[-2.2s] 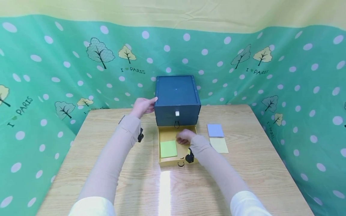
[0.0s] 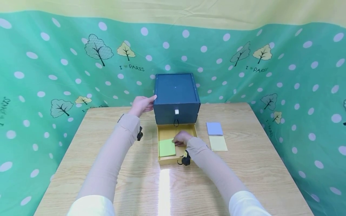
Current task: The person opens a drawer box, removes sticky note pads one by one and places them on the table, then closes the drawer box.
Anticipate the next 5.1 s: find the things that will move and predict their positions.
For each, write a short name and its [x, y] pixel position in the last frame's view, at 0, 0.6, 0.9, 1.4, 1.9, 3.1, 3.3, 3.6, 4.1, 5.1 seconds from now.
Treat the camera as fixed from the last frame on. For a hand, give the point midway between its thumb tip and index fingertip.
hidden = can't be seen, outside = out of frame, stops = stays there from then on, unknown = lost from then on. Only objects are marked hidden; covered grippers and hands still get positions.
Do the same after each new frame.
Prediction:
green sticky note pad: [167, 148] [167, 147] [167, 147] [167, 146] [169, 145] [170, 144] [171, 144] [172, 144] [174, 145] [178, 147]
right hand: [170, 143] [170, 142] [170, 142] [171, 141] [173, 139] [174, 139] [175, 139] [177, 139] [179, 139] [183, 141]

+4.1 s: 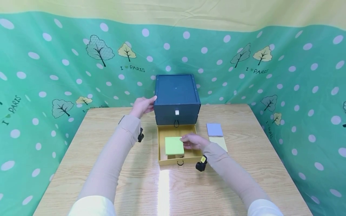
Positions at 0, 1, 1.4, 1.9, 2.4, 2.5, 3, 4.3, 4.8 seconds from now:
green sticky note pad: [174, 146] [178, 147] [181, 148] [184, 148] [187, 148] [188, 148] [191, 148] [199, 149] [205, 149]
right hand: [179, 140] [183, 142] [186, 142] [188, 142] [191, 142] [192, 142] [195, 143] [203, 145] [208, 145]

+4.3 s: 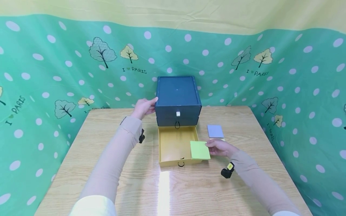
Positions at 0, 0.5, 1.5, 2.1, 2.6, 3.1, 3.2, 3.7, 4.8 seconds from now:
green sticky note pad: [200, 150] [206, 150] [215, 151] [219, 156] [220, 159] [221, 162] stops
right hand: [204, 146] [209, 147] [219, 148] [223, 153] [224, 155] [225, 158] [225, 159] [226, 160] [228, 161]

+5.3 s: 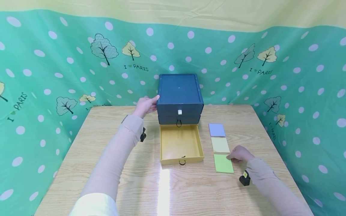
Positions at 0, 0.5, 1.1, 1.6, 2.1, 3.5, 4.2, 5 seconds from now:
right hand: [229, 161] [230, 159] [226, 155] [219, 151] [210, 150] [193, 162] [187, 171] [183, 169]

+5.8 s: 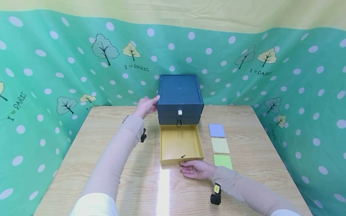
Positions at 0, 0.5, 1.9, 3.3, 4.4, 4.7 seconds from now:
yellow drawer with black loop handle: [181, 145] [181, 145] [181, 144] [181, 140] [180, 138] [180, 137]
right hand: [180, 166] [180, 168] [179, 166] [178, 155] [178, 150] [177, 148]

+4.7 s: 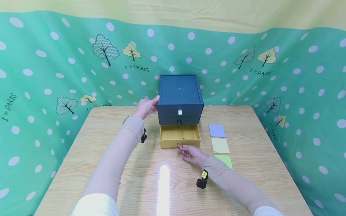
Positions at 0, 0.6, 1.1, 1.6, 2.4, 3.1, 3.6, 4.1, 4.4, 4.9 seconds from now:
right hand: [177, 148] [177, 147] [177, 147] [177, 145] [177, 143] [176, 141] [176, 140] [176, 139] stops

